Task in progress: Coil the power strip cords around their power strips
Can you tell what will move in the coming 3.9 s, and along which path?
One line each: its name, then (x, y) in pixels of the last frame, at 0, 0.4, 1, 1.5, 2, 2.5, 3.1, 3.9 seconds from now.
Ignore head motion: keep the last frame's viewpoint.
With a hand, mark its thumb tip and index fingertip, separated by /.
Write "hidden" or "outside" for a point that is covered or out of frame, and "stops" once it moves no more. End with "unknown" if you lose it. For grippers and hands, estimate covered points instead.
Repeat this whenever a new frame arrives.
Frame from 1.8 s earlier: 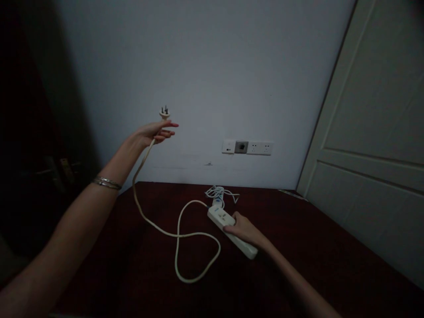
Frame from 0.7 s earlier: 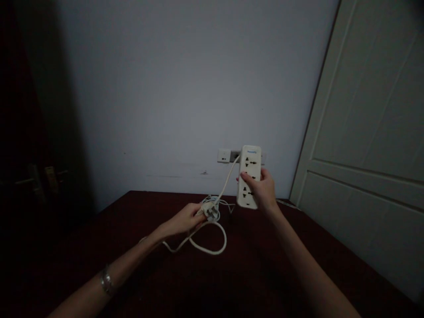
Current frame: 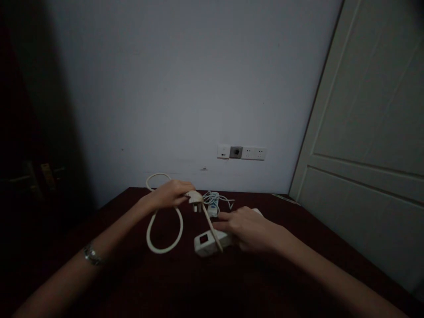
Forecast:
large cream power strip with cord: (225, 234) (224, 206) (222, 198) (209, 257) (231, 187) (229, 178) (215, 201) (226, 191)
right hand: (234, 237)/(214, 231) (228, 223)/(220, 197) (233, 204)/(229, 196) (224, 268)/(213, 249) (231, 195)/(227, 181) (224, 178)/(226, 176) (223, 208)/(222, 197) (226, 204)/(225, 183)

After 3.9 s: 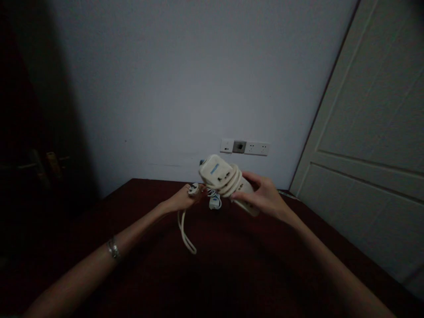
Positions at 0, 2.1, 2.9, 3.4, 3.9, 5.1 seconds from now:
large cream power strip with cord: (231, 183) (248, 180) (184, 277) (241, 164) (231, 210) (220, 202)
left hand: (206, 196)/(207, 198) (214, 215)/(195, 244) (193, 139)/(193, 147) (174, 180)/(181, 188) (230, 206)/(216, 215) unknown
right hand: (233, 195)/(231, 175) (250, 181)/(254, 182) (208, 275)/(217, 272) (245, 166)/(263, 171) (222, 204)/(230, 204) (226, 210)/(227, 192)

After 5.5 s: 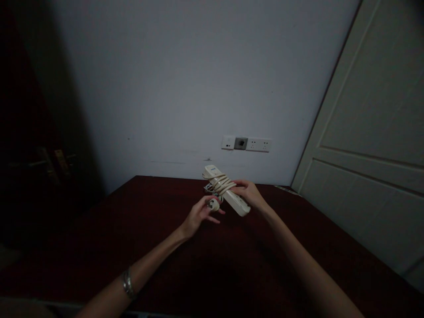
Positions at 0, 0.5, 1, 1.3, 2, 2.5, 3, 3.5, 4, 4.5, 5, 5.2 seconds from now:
large cream power strip with cord: (226, 190) (220, 209) (216, 220) (207, 205) (208, 196) (207, 206) (210, 200) (206, 196) (206, 196) (206, 202) (206, 205) (206, 206)
left hand: (213, 210)/(218, 201) (221, 227)/(221, 210) (218, 239)/(217, 206) (214, 217)/(207, 198) (212, 206)/(205, 188) (204, 199)/(213, 203) (214, 209)/(209, 190) (209, 205)/(201, 188) (210, 206)/(201, 188) (210, 208)/(206, 194) (210, 211)/(205, 196) (211, 211)/(206, 197)
right hand: (229, 191)/(231, 185) (222, 209)/(222, 200) (222, 213)/(215, 211) (218, 211)/(218, 200) (219, 203)/(220, 194) (231, 188)/(229, 183) (222, 203)/(220, 193) (221, 197)/(220, 188) (216, 202)/(215, 189) (218, 206)/(216, 194) (217, 208)/(213, 197) (215, 209)/(210, 198)

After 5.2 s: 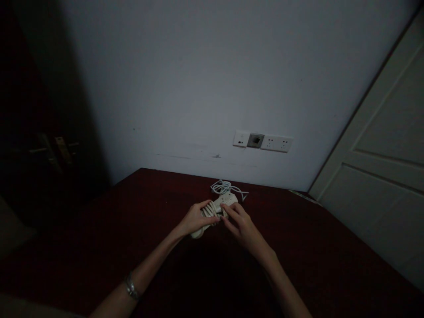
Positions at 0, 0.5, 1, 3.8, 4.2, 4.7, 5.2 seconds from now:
large cream power strip with cord: (213, 213) (216, 212) (220, 215) (311, 207) stops
small white and blue power strip with cord: (223, 188) (223, 188) (223, 188) (226, 193) (229, 190) (234, 189) (239, 189)
left hand: (219, 220)/(213, 201) (219, 224)/(215, 200) (218, 231)/(222, 200) (214, 181)/(215, 182) (215, 183)/(214, 176) (218, 178)/(216, 174) (221, 179)/(220, 175)
right hand: (225, 219)/(219, 205) (227, 216)/(231, 208) (241, 208)/(240, 199) (223, 180)/(222, 181) (229, 184)/(228, 182) (239, 178)/(242, 176) (246, 168)/(248, 168)

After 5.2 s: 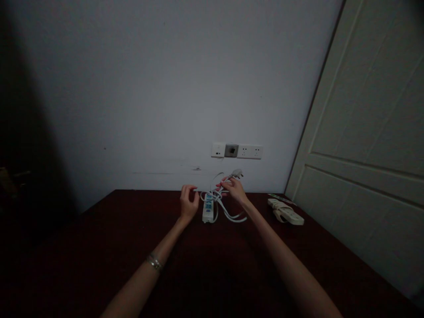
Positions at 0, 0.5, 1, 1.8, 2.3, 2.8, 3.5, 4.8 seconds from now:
left hand: (199, 195)/(198, 191) (217, 216)/(219, 211) (211, 210)/(211, 215) (212, 204)/(215, 206) (204, 195)/(207, 197) (205, 231)/(206, 205) (192, 198)/(193, 209) (205, 196)/(208, 199)
right hand: (221, 181)/(224, 181) (219, 191)/(220, 193) (217, 195)/(219, 197) (216, 205)/(214, 208) (211, 206)/(210, 212) (220, 188)/(218, 193) (230, 201)/(230, 197) (224, 197)/(222, 188)

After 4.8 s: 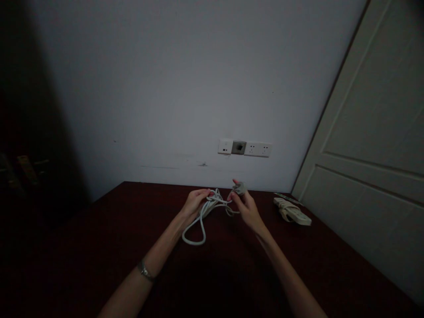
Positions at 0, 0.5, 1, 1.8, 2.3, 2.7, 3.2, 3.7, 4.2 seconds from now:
left hand: (212, 190)/(214, 194) (213, 192)/(214, 197) (218, 194)/(219, 204) (213, 197)/(214, 198) (219, 195)/(219, 201) (213, 193)/(214, 197) (216, 193)/(216, 197) stops
right hand: (232, 192)/(230, 183) (226, 193)/(224, 193) (217, 199)/(222, 196) (225, 202)/(226, 197) (230, 188)/(229, 182) (228, 191)/(222, 186) (224, 194)/(217, 186) (221, 199)/(216, 188) (220, 201)/(217, 193)

